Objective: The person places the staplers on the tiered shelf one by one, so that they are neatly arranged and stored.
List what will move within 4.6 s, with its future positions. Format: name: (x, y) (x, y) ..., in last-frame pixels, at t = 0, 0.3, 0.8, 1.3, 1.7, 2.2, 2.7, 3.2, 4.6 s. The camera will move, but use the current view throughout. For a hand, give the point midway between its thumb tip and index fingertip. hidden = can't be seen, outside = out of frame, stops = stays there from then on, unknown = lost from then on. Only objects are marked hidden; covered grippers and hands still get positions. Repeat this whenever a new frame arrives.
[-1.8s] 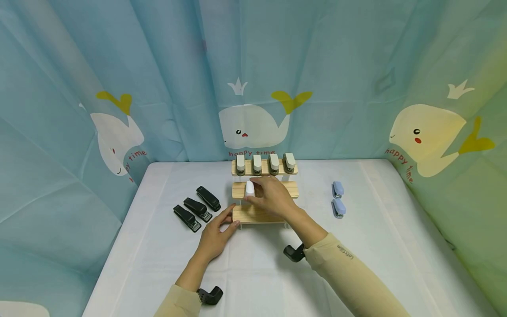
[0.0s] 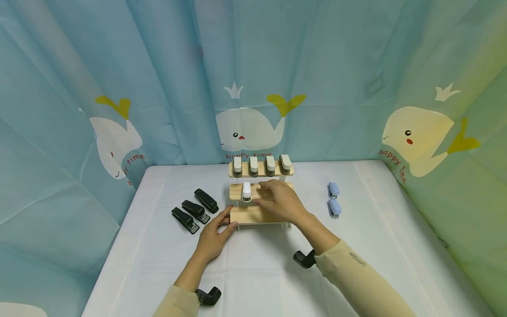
right hand: (266, 192) (275, 192) (293, 191) (313, 191) (322, 192) (330, 194) (337, 200) (340, 203) (339, 207)

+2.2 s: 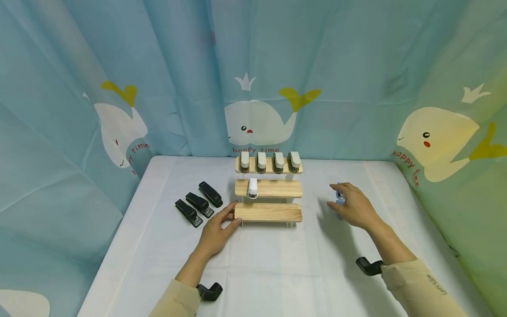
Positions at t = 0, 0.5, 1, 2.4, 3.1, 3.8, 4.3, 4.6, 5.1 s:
small light blue stapler: (343, 209) (343, 209) (343, 209) (341, 209) (341, 209) (339, 207) (335, 204) (332, 202) (327, 199)
right hand: (339, 195) (346, 201) (349, 205) (348, 208) (348, 208) (345, 206) (341, 203) (338, 202) (332, 199)

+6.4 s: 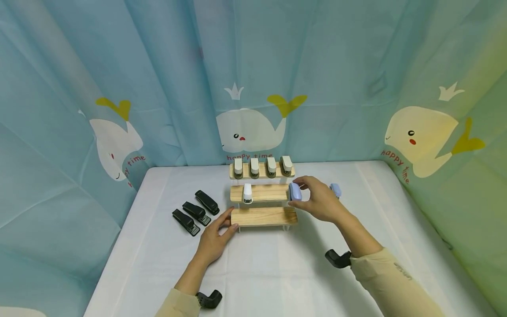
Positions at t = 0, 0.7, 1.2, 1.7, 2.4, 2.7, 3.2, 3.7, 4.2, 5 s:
small light blue stapler: (295, 192) (280, 192) (272, 192) (267, 191) stops
right hand: (302, 192) (287, 193) (279, 193) (274, 191) (270, 190) (270, 189) (271, 189) (274, 190) (280, 191) (297, 192)

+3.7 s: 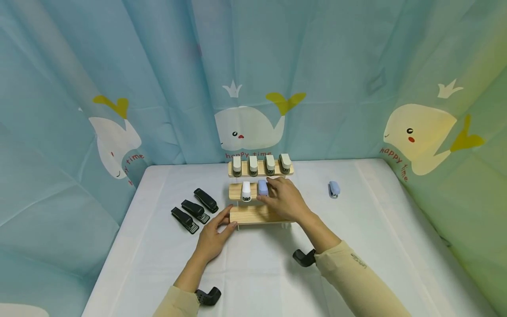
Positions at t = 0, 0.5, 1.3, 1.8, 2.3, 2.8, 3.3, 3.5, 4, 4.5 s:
right hand: (272, 188) (278, 189) (295, 190) (312, 190) (335, 187) (341, 186) stops

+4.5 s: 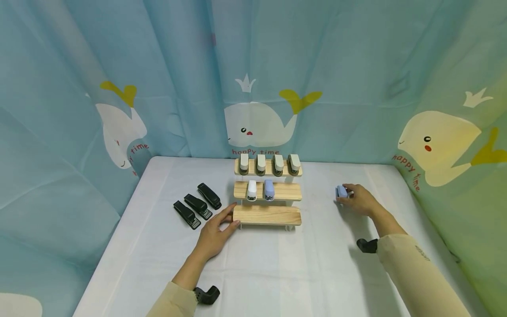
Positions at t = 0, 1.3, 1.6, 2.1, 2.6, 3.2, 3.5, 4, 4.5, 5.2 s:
small light blue stapler: (341, 192) (334, 196) (332, 195) (328, 194) (324, 192) (318, 190) (314, 189) (307, 189) (299, 189) (290, 190)
right hand: (350, 192) (342, 195) (340, 195) (336, 194) (331, 193) (326, 191) (322, 190) (315, 191) (307, 191) (297, 191)

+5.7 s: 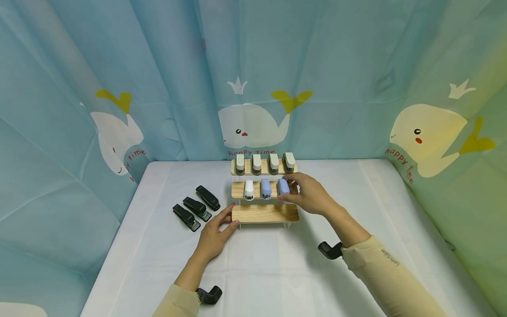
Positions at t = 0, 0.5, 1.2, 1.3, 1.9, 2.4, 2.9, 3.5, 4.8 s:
right hand: (291, 188) (289, 186) (290, 185) (291, 185) (296, 187) (303, 188) (308, 194) (302, 208) (300, 211)

